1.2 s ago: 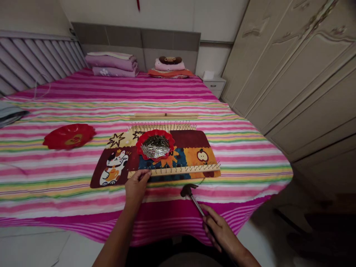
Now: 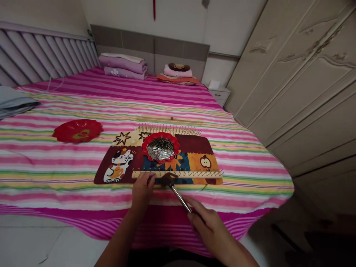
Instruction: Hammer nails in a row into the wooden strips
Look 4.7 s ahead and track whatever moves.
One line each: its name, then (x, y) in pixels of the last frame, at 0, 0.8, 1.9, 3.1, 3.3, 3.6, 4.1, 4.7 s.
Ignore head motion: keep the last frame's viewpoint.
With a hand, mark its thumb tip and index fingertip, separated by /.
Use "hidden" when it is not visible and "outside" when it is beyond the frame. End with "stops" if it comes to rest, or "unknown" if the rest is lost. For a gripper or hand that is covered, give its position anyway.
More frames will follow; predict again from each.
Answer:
claw hammer: (181, 200) (196, 211) (198, 215) (171, 187) (163, 186) (183, 207) (197, 213) (195, 211)
left hand: (154, 176)/(155, 176) (160, 157)/(161, 160) (148, 173)/(146, 174) (149, 176)/(150, 177) (148, 177)/(149, 179) (149, 176)/(150, 176) (163, 156)/(164, 157) (165, 153)/(165, 157)
right hand: (189, 212)/(180, 197) (203, 218)/(195, 210) (203, 220)/(197, 210) (179, 200)/(171, 185) (170, 196)/(160, 183) (191, 219)/(182, 204) (203, 219)/(196, 211) (203, 219)/(196, 211)

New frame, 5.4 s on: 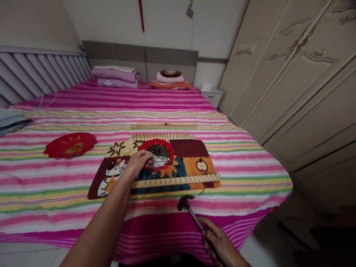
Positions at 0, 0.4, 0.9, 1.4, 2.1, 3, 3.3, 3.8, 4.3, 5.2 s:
claw hammer: (196, 220) (196, 220) (197, 222) (197, 222) (197, 222) (153, 198) (176, 213) (200, 219) (200, 218) (202, 222)
steel nail: (152, 155) (149, 155) (134, 183) (138, 182) (140, 183) hidden hidden hidden hidden hidden
left hand: (154, 154)/(152, 156) (150, 152)/(147, 153) (133, 182)/(129, 182) (139, 182)/(135, 182) (140, 183)/(138, 183) (139, 188)/(141, 186) (139, 187)/(140, 185) (147, 164)/(150, 164) (148, 161)/(149, 163) (130, 183)/(126, 183)
right hand: (202, 227)/(196, 217) (202, 227)/(196, 217) (201, 227)/(196, 218) (202, 227)/(197, 217) (201, 228)/(196, 219) (158, 206)/(150, 194) (185, 224)/(176, 210) (206, 225)/(200, 217) stops

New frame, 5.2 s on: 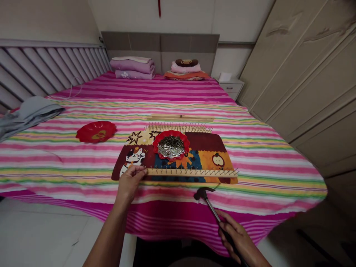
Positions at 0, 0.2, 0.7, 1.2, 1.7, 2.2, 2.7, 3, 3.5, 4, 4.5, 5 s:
claw hammer: (215, 214) (215, 213) (215, 214) (173, 187) (169, 188) (210, 210) stops
steel nail: hidden hidden hidden hidden hidden hidden hidden hidden (163, 147) (151, 200) (153, 203) (142, 170)
left hand: (148, 169)/(144, 169) (151, 170)/(148, 170) (151, 171)/(150, 171) (151, 174)/(152, 172) (150, 174)/(151, 173) (152, 163)/(153, 162) (167, 150)/(168, 151) (167, 151)/(169, 149) (164, 149)/(164, 147) (147, 201)/(148, 201) (149, 204)/(150, 208) (144, 170)/(140, 170)
right hand: (220, 219)/(214, 209) (220, 219)/(214, 209) (218, 220)/(213, 210) (180, 198)/(173, 186) (177, 199)/(168, 186) (217, 217)/(210, 209) stops

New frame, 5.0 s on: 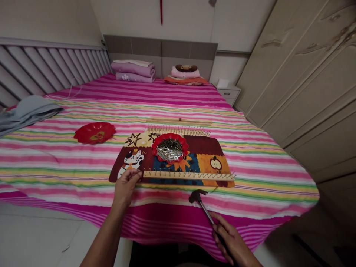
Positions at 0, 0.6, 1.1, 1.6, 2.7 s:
claw hammer: (207, 214) (207, 215) (163, 190) (164, 190) (149, 220)
left hand: (143, 172)/(139, 172) (145, 175)/(144, 175) (144, 177)/(145, 176) (145, 177)/(145, 176) (151, 206)/(158, 213)
right hand: (213, 221)/(209, 213) (212, 222)/(206, 213) (168, 200)/(161, 188) (169, 202)/(161, 188) (185, 232)/(178, 211)

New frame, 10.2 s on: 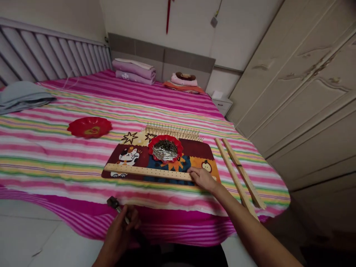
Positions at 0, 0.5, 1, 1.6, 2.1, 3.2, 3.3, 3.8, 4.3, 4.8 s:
claw hammer: (123, 215) (124, 210) (124, 209) (125, 210) (139, 210) (219, 204) stops
wooden strip with drilled holes: (149, 172) (147, 170) (142, 171) (141, 173) (152, 174) stops
steel nail: hidden hidden hidden hidden hidden hidden hidden hidden (180, 157) (197, 178)
right hand: (193, 172)/(187, 175) (175, 179)/(173, 170) (170, 179)/(168, 171) (168, 179)/(166, 171) (157, 239)/(151, 219) (214, 214)/(213, 215) (215, 214)/(213, 215) (214, 211)/(213, 214) (216, 211)/(215, 215) (216, 215)/(217, 217)

